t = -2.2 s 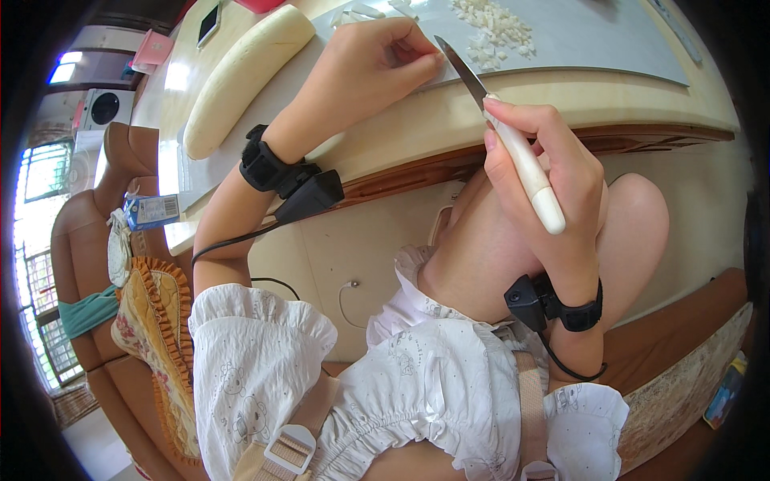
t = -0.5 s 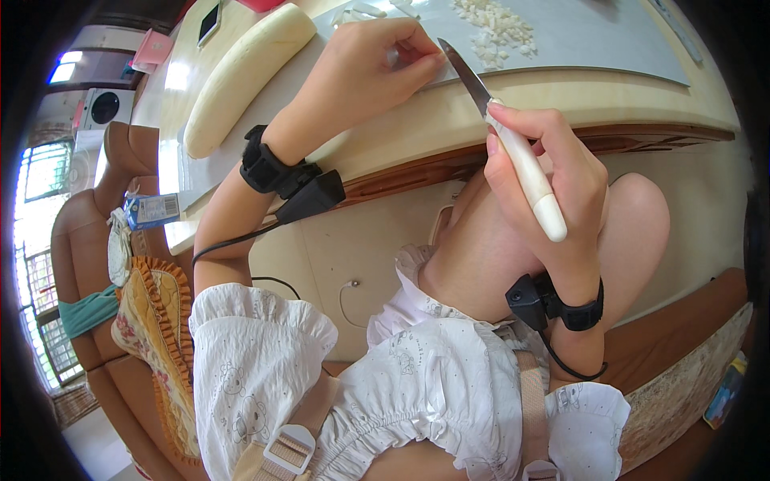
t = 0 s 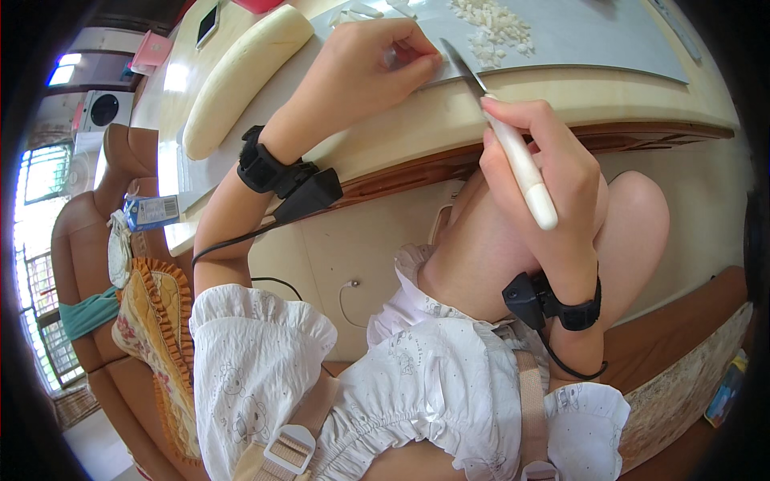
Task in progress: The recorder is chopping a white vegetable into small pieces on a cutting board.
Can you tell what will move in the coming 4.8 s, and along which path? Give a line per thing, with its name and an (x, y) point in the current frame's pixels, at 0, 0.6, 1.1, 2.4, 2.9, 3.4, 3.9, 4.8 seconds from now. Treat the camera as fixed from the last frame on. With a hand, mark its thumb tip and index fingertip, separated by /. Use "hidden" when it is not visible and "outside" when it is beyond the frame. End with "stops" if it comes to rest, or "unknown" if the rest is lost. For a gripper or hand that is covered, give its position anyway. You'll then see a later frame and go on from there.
right hand: (492, 135)/(487, 103) (494, 138)/(494, 107) (495, 133)/(490, 99) (500, 128)/(498, 98) (492, 131)/(484, 96) (495, 134)/(484, 99) (493, 128)/(490, 95) (486, 130)/(471, 96)

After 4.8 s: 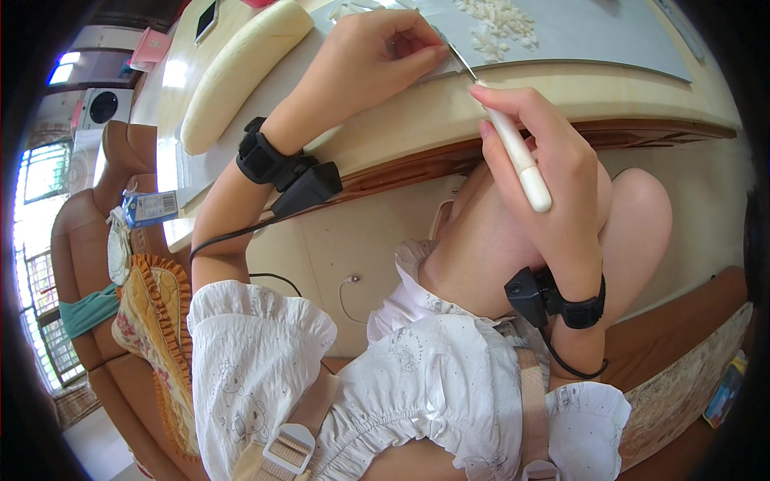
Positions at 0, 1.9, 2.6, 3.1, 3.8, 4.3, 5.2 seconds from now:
white-handled paring knife: (493, 107) (506, 114) (493, 107) (509, 108) (507, 109) (509, 111) (516, 115)
right hand: (490, 123)/(476, 89) (499, 127)/(495, 93) (496, 130)/(479, 85) (505, 123)/(497, 86) (503, 127)/(496, 88) (506, 126)/(496, 88) (513, 134)/(500, 95)

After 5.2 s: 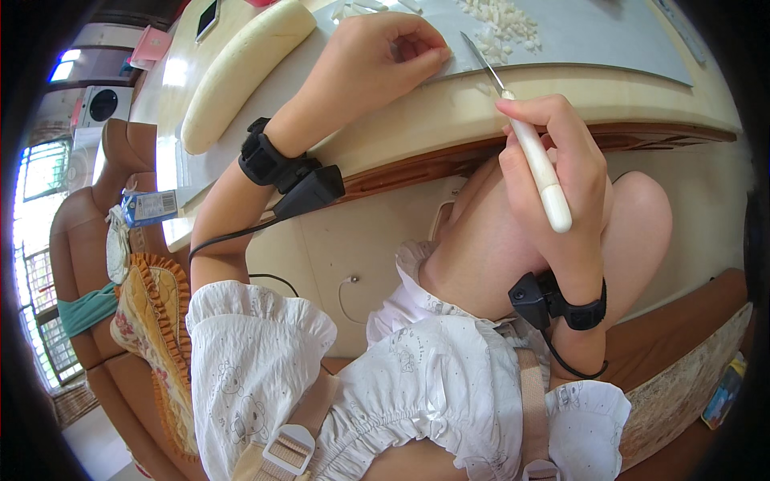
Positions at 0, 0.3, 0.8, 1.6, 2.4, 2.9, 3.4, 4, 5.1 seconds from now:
white-handled paring knife: (519, 118) (512, 116) (510, 118) (508, 116) (513, 119) (514, 121) (517, 123) (506, 124) (546, 114)
right hand: (515, 136)/(503, 98) (507, 133)/(502, 97) (504, 133)/(499, 99) (503, 134)/(496, 95) (512, 133)/(502, 97) (508, 133)/(505, 99) (505, 133)/(504, 99) (503, 140)/(500, 106) (529, 123)/(530, 96)

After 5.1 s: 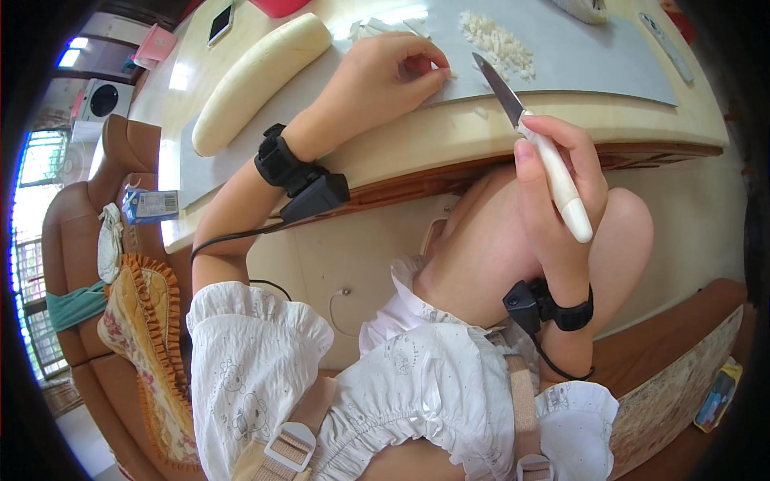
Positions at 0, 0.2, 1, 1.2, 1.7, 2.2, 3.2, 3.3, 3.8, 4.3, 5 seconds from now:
white-handled paring knife: (535, 136) (510, 140) (543, 133) (582, 113) (564, 97) (576, 86) (586, 102) (585, 105) (527, 130) (519, 128) (519, 134)
thin white vegetable strip: hidden hidden (424, 72) (429, 73) (427, 68) (430, 69) (434, 72) (444, 70) (444, 76) stops
left hand: (441, 75)/(441, 66) (429, 53)/(434, 40) (408, 72)/(405, 61) (414, 73)/(411, 62) (444, 88)/(454, 71) (477, 112)/(480, 104) (416, 71)/(415, 60) (427, 73)/(425, 61) (423, 90)/(432, 75) (430, 87)/(430, 74) (428, 85)/(422, 78)
right hand: (519, 144)/(521, 120) (503, 150)/(504, 126) (536, 136)/(534, 115) (584, 122)/(579, 102) (575, 106)/(568, 91) (599, 95)/(582, 80) (607, 107)/(591, 99) (606, 114)/(588, 103) (528, 151)/(524, 126) (522, 148)/(518, 123) (516, 148)/(514, 124)

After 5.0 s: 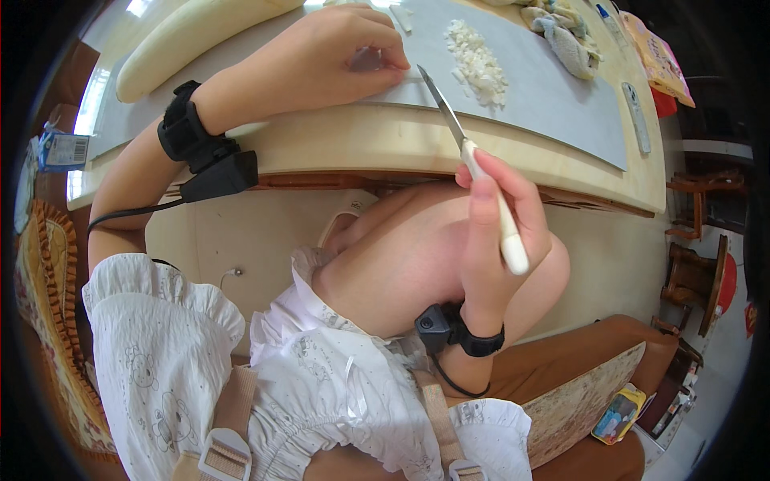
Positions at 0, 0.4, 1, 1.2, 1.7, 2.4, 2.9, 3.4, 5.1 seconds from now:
white-handled paring knife: (475, 162) (464, 168) (484, 169) (492, 157) (473, 166) (459, 155) (473, 164) stops
right hand: (468, 175)/(473, 150) (444, 179)/(465, 163) (468, 170)/(480, 160) (466, 174)/(481, 154) (450, 174)/(475, 150) (441, 168)/(451, 145) (451, 172)/(472, 150) (444, 173)/(467, 151) (445, 175)/(468, 150)

